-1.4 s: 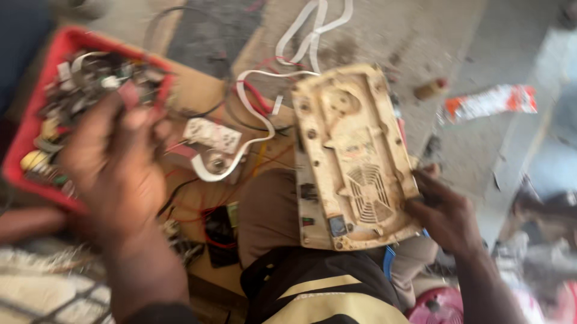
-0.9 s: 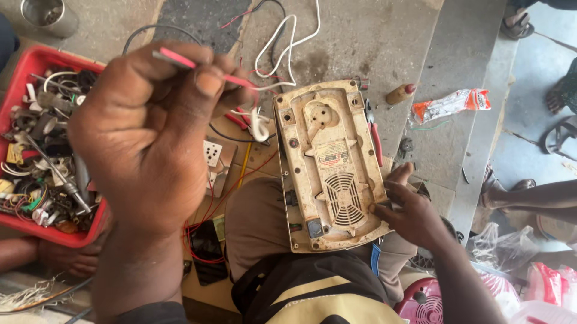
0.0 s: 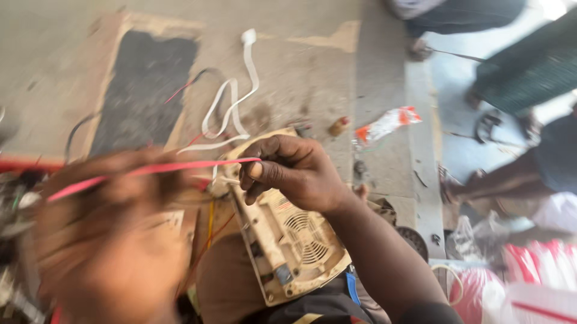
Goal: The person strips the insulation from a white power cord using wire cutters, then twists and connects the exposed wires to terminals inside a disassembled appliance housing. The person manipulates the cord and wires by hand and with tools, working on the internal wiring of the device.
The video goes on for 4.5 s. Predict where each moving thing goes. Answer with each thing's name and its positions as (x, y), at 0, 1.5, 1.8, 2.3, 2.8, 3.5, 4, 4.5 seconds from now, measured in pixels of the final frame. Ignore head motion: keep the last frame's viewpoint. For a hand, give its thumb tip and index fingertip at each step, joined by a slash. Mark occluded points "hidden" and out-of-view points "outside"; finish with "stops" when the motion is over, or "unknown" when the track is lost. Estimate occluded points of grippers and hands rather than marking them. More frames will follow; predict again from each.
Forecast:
cream plastic base cover with vent: (287, 229) (287, 229) (287, 229) (287, 229) (287, 229) (287, 229) (287, 229) (285, 212)
white power cord with plug: (221, 144) (324, 191) (320, 192) (312, 193) (308, 194) (308, 194) (305, 199) (285, 199)
left hand: (150, 181)/(145, 172) (308, 288)/(305, 266) (310, 277)/(312, 265) (299, 277)/(304, 267) (297, 277)/(303, 270) (296, 281)/(304, 273) (274, 278)/(272, 256) (283, 284)/(255, 260)
right hand: (262, 175)/(250, 170) (372, 283)/(368, 271) (349, 277)/(345, 265) (323, 270)/(320, 260) (319, 272)/(316, 263) (325, 273)/(322, 265) (316, 273)/(323, 274) (307, 275)/(313, 274)

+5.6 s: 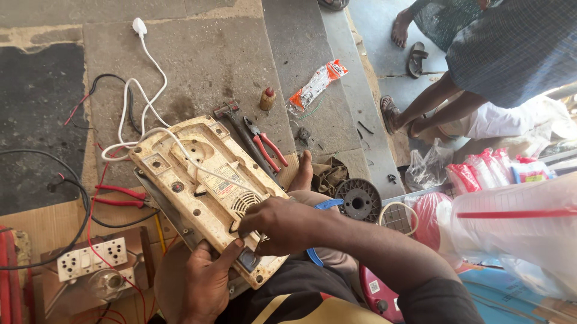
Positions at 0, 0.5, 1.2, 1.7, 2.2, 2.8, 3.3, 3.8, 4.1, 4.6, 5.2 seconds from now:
cream plastic base cover with vent: (215, 193) (202, 199) (184, 190) (172, 190) (170, 188) (187, 217) (127, 215) (87, 216) (83, 208) (99, 191) (75, 186)
white power cord with plug: (194, 164) (187, 154) (204, 149) (191, 171) (183, 171) (189, 181) (233, 142) (227, 143) (234, 140) (205, 161) (180, 164)
left hand: (235, 242)/(234, 233) (225, 241)/(221, 230) (219, 247)/(217, 231) (204, 245)/(203, 227) (201, 243)/(197, 225) (205, 274)/(196, 247) (173, 273)/(163, 252) (134, 262)/(122, 243) (128, 261)/(117, 242) (141, 248)/(130, 226) (123, 246)/(112, 225)
right hand: (258, 251)/(246, 237) (249, 217)/(235, 192) (265, 201)/(251, 175) (256, 240)/(244, 219) (244, 239)/(233, 218) (183, 166)/(185, 157) (226, 156)/(220, 147) (219, 188)/(210, 155) (209, 222)/(200, 196) (199, 221)/(183, 206) (213, 219)/(201, 220)

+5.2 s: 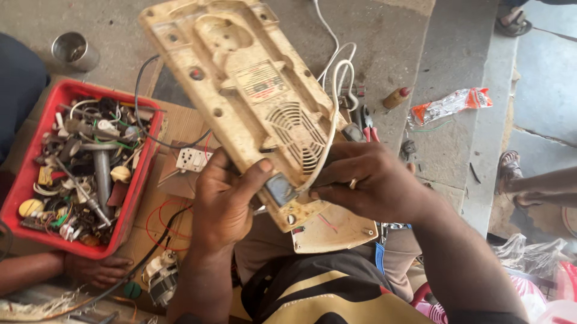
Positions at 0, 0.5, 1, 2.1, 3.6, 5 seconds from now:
cream plastic base cover with vent: (260, 101) (272, 94) (366, 118) (415, 147) (424, 197) (415, 214)
white power cord with plug: (334, 121) (355, 135) (363, 211) (300, 134) (391, 104) (302, 140)
left hand: (261, 166)/(259, 145) (224, 161)/(226, 129) (293, 152)/(313, 130) (293, 141)/(304, 142) (403, 95)/(407, 109) (221, 59)/(238, 61)
right hand: (335, 181)/(326, 177) (388, 105)/(385, 71) (408, 165)/(388, 150) (392, 204)/(391, 179) (468, 234)/(446, 186) (376, 243)/(406, 208)

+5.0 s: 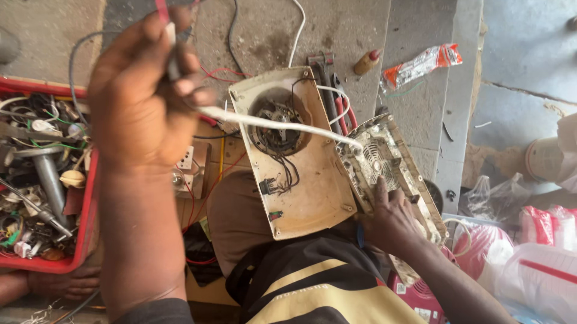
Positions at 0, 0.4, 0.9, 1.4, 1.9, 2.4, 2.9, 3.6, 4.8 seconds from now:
cream plastic base cover with vent: (395, 184) (391, 182) (411, 177) stops
white power cord with plug: (266, 123) (242, 162) (248, 195) (331, 225) (334, 233) (362, 198) (330, 205) (323, 180) (373, 182)
blue-handled wire cutters: (362, 234) (362, 234) (362, 234) (373, 228) (380, 225) (386, 222) (390, 214) (376, 219) (360, 217)
left hand: (148, 32)/(172, 33) (110, 111)/(117, 111) (114, 161)/(122, 160) (302, 210)/(310, 209) (281, 202)/(289, 201) (234, 206)/(238, 196) (216, 207)/(217, 199) (216, 160)/(234, 160) (341, 204)/(342, 204)
right hand: (359, 216)/(386, 177) (374, 222)/(384, 186) (425, 299)/(387, 274) (326, 183)/(314, 170) (318, 191)/(313, 189) (386, 204)/(384, 197) (382, 238)/(389, 222) (369, 239)/(374, 208) (352, 234)/(362, 196)

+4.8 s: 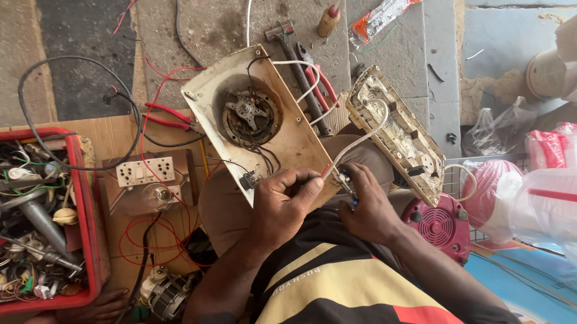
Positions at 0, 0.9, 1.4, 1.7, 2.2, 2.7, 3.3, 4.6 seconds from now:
white power cord with plug: (347, 148) (357, 146) (358, 145) (358, 146) (358, 145) (350, 149) (344, 153) (349, 152)
blue-handled wire cutters: (346, 185) (341, 185) (340, 184) (340, 185) (348, 197) (386, 181) (365, 178) (365, 178)
left hand: (319, 179)/(321, 178) (326, 184)/(330, 185) (324, 183)/(328, 181) (324, 183)/(327, 181) (327, 190)/(332, 190) (326, 207)/(328, 203) (301, 214)/(304, 212) (298, 215)/(298, 215)
right hand: (344, 203)/(346, 164) (346, 200)/(343, 166) (349, 199)/(342, 168) (348, 199)/(341, 170) (356, 214)/(330, 184) (376, 203)/(387, 160) (358, 194)/(374, 161) (323, 193)/(322, 201)

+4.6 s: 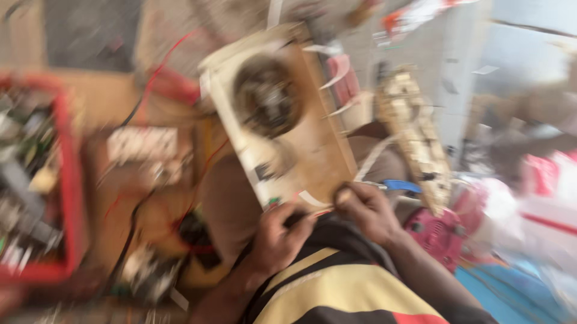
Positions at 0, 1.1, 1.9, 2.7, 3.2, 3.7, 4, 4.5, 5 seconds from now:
white power cord with plug: (371, 160) (349, 154) (352, 150) (354, 152) (352, 151) (352, 150) (355, 152) (354, 153) (360, 161)
left hand: (310, 218)/(309, 217) (286, 198)/(283, 197) (287, 198)/(286, 198) (289, 200)/(290, 200) (288, 201)/(291, 198) (290, 201)/(291, 198) (287, 204)/(287, 203) (283, 208)/(284, 206) (295, 214)/(298, 209)
right hand: (337, 197)/(334, 205) (306, 204)/(319, 214) (315, 206)/(318, 208) (321, 219)/(318, 208) (318, 206)/(321, 207) (317, 197)/(323, 207) (323, 226)/(316, 205) (320, 223)/(318, 217) (325, 221)/(329, 220)

